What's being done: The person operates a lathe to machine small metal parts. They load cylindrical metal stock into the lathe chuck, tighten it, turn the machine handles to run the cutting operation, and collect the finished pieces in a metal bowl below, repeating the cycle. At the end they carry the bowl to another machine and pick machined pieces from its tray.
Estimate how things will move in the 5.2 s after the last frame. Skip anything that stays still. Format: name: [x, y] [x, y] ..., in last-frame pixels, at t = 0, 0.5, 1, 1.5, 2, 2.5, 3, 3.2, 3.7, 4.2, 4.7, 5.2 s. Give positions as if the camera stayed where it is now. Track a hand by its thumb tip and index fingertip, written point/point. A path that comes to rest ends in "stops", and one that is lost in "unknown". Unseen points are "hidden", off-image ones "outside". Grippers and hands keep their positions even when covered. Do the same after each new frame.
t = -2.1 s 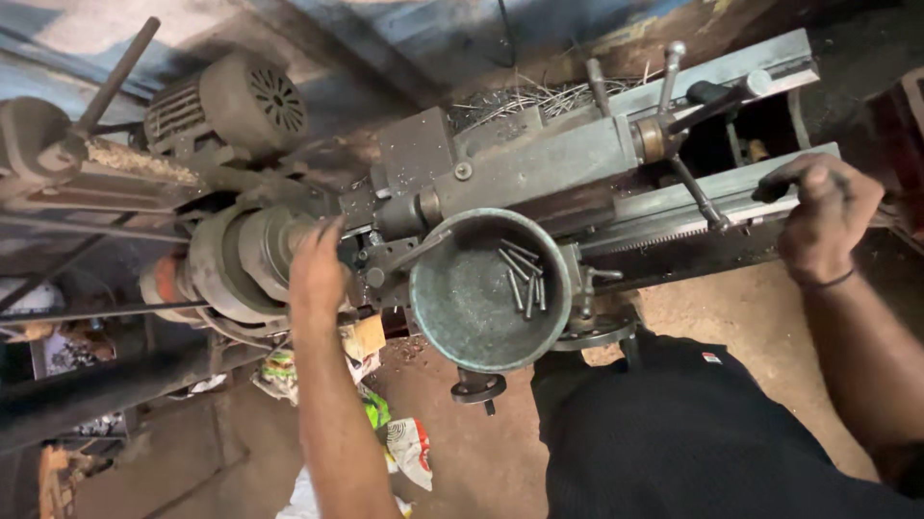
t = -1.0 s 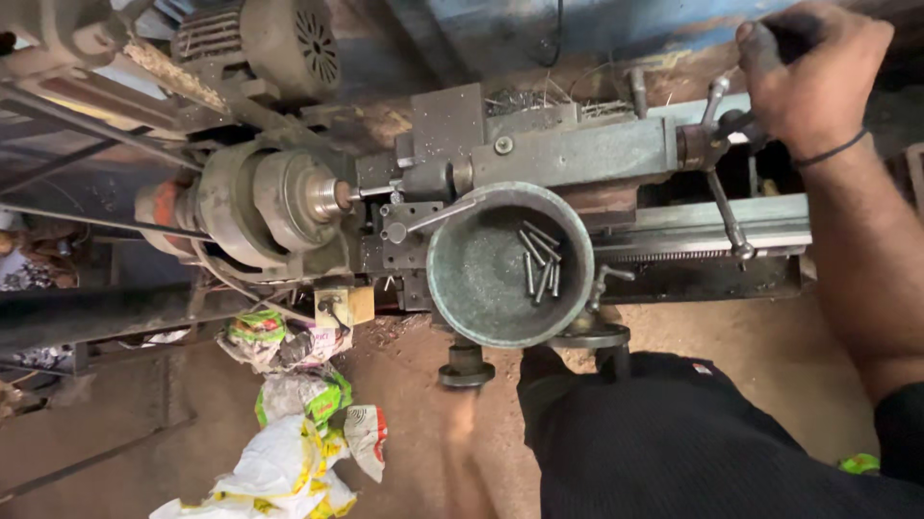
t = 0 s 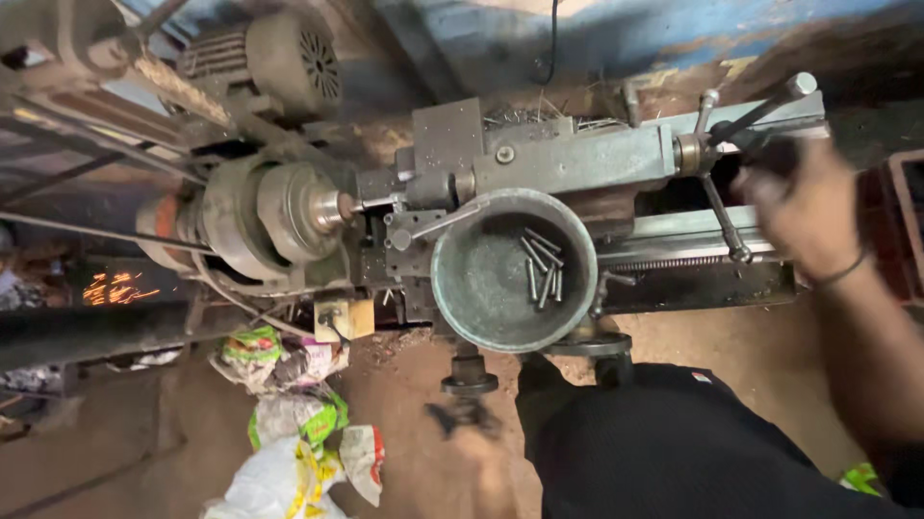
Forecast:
left hand: [480, 382]/[458, 379] [428, 369]/[405, 367] [512, 285]/[507, 277] [514, 281]/[515, 274] [378, 238]/[381, 194] [364, 216]/[379, 193] [366, 208]/[378, 204] [357, 211]/[369, 191] [423, 397]/[413, 383] [490, 402]/[474, 381] [455, 399]/[437, 372] [471, 392]/[452, 372]
right hand: [736, 172]/[763, 138] [704, 122]/[720, 94] [701, 152]/[696, 114] [694, 151]/[683, 121] [693, 164]/[688, 127] [690, 164]/[692, 140] [868, 197]/[843, 191] [792, 194]/[778, 193] [696, 205]/[693, 235] [699, 202]/[697, 232] [700, 198]/[697, 228] [699, 197]/[713, 233]

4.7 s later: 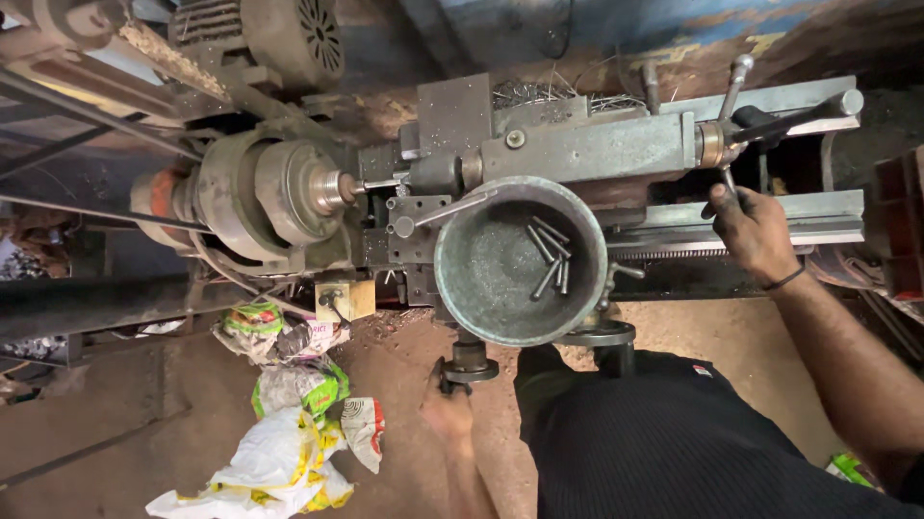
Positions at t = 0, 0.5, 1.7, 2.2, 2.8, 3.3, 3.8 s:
short steel rod: [547, 278] [547, 278] hidden [382, 164] [388, 186] [378, 186] [378, 186]
left hand: [455, 381]/[438, 354] [471, 374]/[452, 354] [531, 294]/[532, 285] [371, 208]/[382, 165] [363, 191]/[375, 185] [349, 232]/[349, 184] [473, 395]/[467, 387]
right hand: [715, 188]/[710, 218] [715, 186]/[727, 224] [715, 126]/[721, 96] [710, 143]/[708, 104] [708, 160]/[715, 150] [740, 201]/[731, 208] [731, 196]/[713, 235]

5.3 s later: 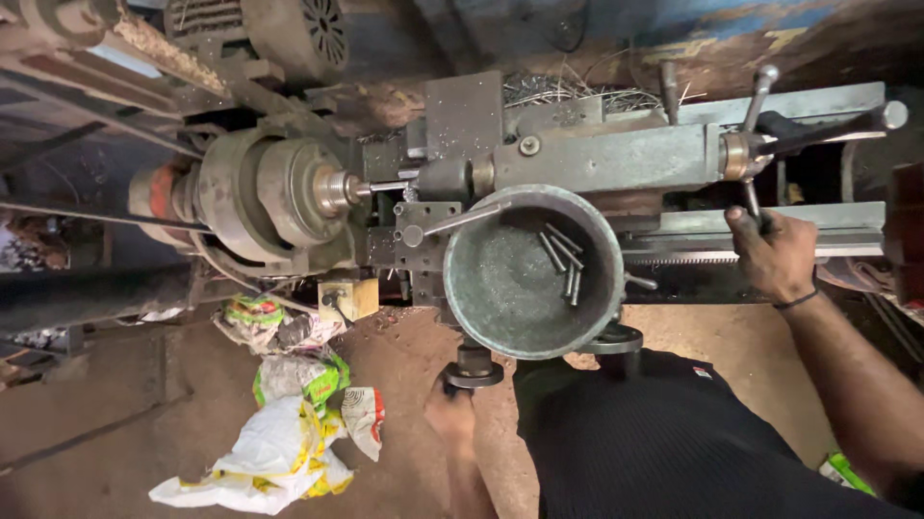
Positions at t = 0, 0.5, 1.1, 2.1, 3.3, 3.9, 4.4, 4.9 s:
three-spoke tailstock handwheel: [754, 154] [745, 150] [739, 151] [736, 151] [729, 153] [731, 151] stops
small black cross-slide handwheel: [474, 373] [471, 372] [494, 380] [494, 380] [494, 380] [471, 370] stops
short steel rod: [552, 252] [552, 252] hidden [361, 164] [383, 181] stops
left hand: [466, 383]/[452, 362] [462, 376]/[445, 370] [520, 283]/[521, 237] [356, 211]/[362, 171] [360, 192]/[376, 160] [439, 377]/[429, 366] [467, 370]/[456, 364] [489, 374]/[463, 372]
right hand: [729, 207]/[743, 245] [769, 77]/[839, 24] [756, 140]/[783, 99] [737, 148]/[748, 90] [882, 213]/[828, 240] [733, 204]/[726, 241] [735, 202]/[722, 239] [728, 206]/[723, 237]

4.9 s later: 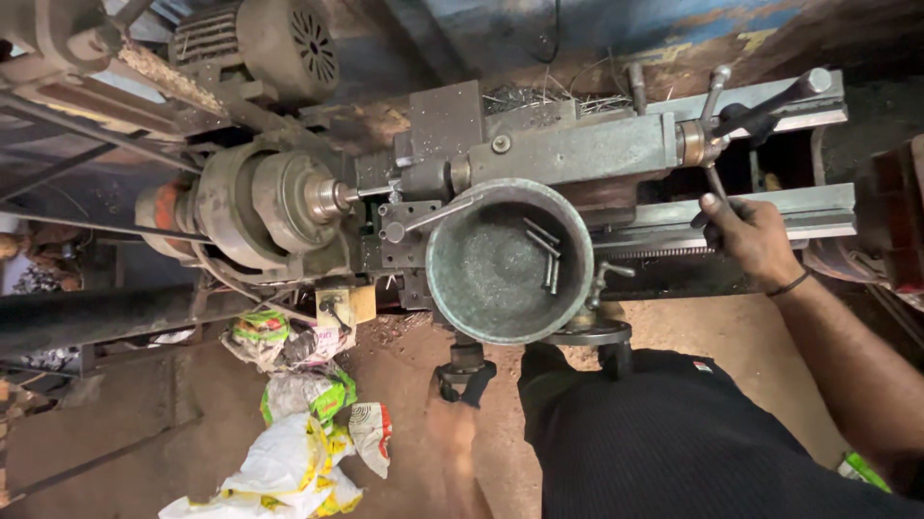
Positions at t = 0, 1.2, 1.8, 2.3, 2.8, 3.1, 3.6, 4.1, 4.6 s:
short steel rod: [543, 244] [543, 244] [456, 209] [369, 175] [382, 193] [383, 193] [373, 191] stops
left hand: [485, 375]/[460, 374] [428, 362]/[413, 364] [531, 251]/[519, 242] [357, 215]/[368, 172] [358, 203]/[375, 185] [362, 200]/[377, 187] [345, 238]/[344, 200] [471, 385]/[481, 381] [472, 370]/[479, 359]

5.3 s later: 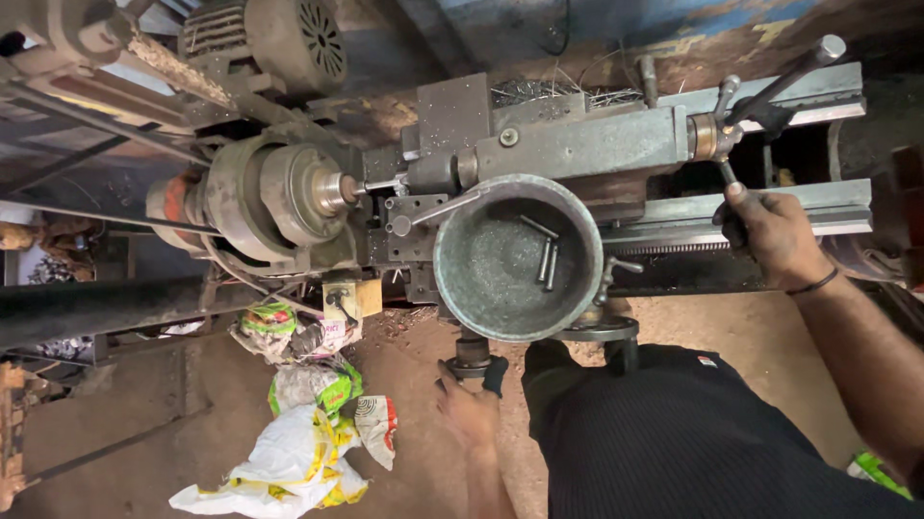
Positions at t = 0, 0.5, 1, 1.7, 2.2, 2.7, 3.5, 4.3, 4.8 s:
short steel rod: [544, 261] [544, 261] [544, 261] hidden hidden [371, 162] [388, 187] [380, 184] [380, 184]
left hand: [500, 368]/[439, 364] [468, 359]/[443, 367] [437, 356]/[417, 359] [529, 273]/[526, 258] [530, 274]/[527, 260] [366, 220]/[373, 172] [364, 193]/[374, 188] [410, 353]/[413, 339] [482, 372]/[494, 366]
right hand: [735, 187]/[721, 224] [710, 195]/[728, 217] [767, 66]/[784, 47] [700, 135]/[695, 105] [705, 143]/[702, 130] [708, 150]/[700, 129] [787, 184]/[762, 194] unknown

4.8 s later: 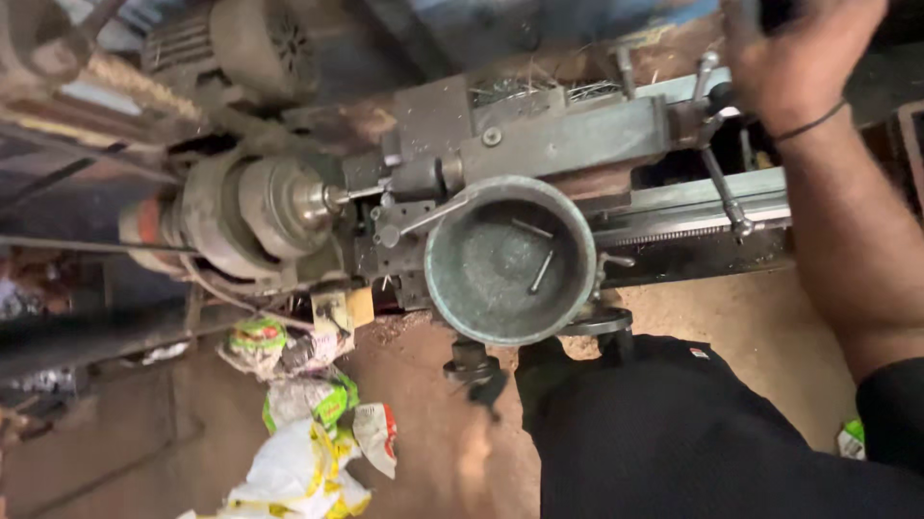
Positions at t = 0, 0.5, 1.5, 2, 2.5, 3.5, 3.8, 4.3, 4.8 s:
short steel rod: [541, 271] [541, 271] [541, 271] [541, 271] [541, 255] [406, 206] [371, 193] [365, 195] [360, 197]
left hand: [479, 374]/[491, 366] [452, 368]/[459, 358] [461, 365]/[433, 366] [442, 364]/[403, 344] [523, 274]/[523, 267] [345, 206]/[356, 177] [349, 200]/[358, 196] [342, 206]/[353, 185] [397, 340]/[389, 344]
right hand: [756, 10]/[761, 6] [750, 13]/[762, 7] [724, 128]/[732, 119] [667, 153]/[687, 153] unknown

